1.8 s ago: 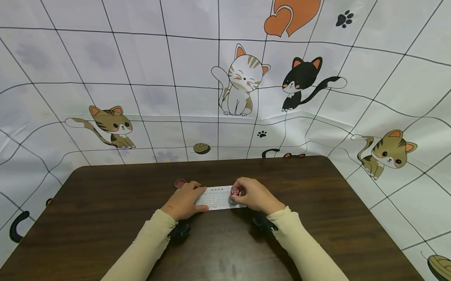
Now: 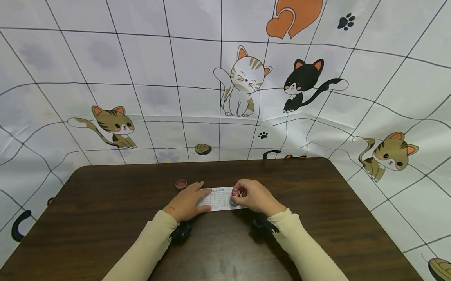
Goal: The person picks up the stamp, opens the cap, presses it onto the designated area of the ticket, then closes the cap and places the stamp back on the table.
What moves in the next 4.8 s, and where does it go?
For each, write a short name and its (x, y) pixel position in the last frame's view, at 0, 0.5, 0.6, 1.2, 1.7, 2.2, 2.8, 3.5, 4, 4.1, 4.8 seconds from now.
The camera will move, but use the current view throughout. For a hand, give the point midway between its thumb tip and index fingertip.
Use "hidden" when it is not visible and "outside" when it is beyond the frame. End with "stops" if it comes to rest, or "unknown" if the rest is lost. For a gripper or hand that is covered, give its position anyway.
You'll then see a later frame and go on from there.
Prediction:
red and gray stamp: (235, 197) (235, 196) (234, 196) (235, 197) (235, 197) (236, 175) (235, 174) (239, 173) (239, 176) (238, 178) (236, 179)
right hand: (231, 196) (231, 196) (231, 196) (231, 196) (231, 195) (234, 172) (238, 175) (241, 173) (241, 176) (240, 178) (237, 179)

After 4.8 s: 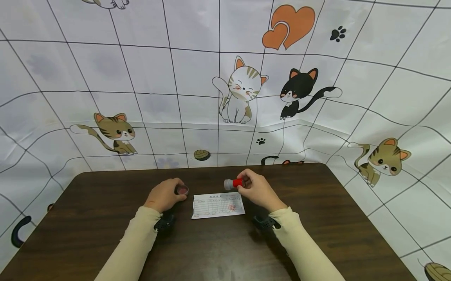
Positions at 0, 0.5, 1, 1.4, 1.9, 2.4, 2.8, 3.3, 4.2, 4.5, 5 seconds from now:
red and gray stamp: (234, 183) (232, 182) (230, 180) (227, 179) (227, 180) (223, 181) stops
round translucent stamp cap: (182, 190) (188, 184) (195, 180) (200, 181) (204, 182) (207, 182) (208, 184) (209, 183) (214, 184) stops
left hand: (183, 191) (188, 185) (195, 182) (201, 183) (204, 183) (208, 183) (209, 185) (210, 185) stops
right hand: (235, 184) (235, 182) (233, 180) (231, 179) (229, 180) (227, 181) (224, 184) stops

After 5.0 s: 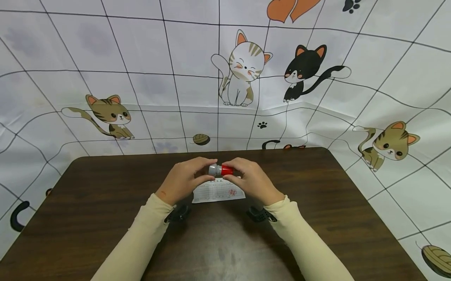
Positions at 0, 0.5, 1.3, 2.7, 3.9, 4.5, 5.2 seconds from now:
red and gray stamp: (222, 170) (222, 170) (225, 171) (235, 157) (254, 155) (259, 155) (258, 158)
round translucent stamp cap: (213, 170) (213, 170) (215, 171) (226, 158) (247, 156) (253, 158) (254, 163)
left hand: (213, 170) (212, 171) (216, 172) (203, 180) (205, 195) (205, 194) unknown
right hand: (221, 172) (221, 172) (222, 173) (235, 159) (254, 153) stops

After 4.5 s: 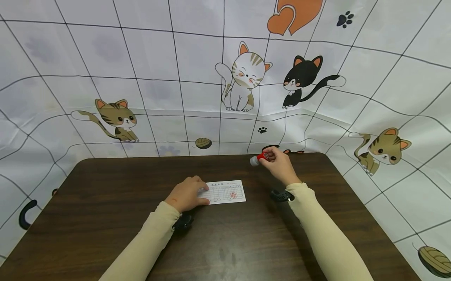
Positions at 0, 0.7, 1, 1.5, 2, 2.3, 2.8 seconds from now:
red and gray stamp: (259, 158) (258, 161) (257, 163) (256, 166) stops
round translucent stamp cap: (254, 162) (254, 166) (255, 168) (253, 171) stops
right hand: (258, 157) (256, 159) (256, 160) (253, 162) (252, 164) (255, 164) unknown

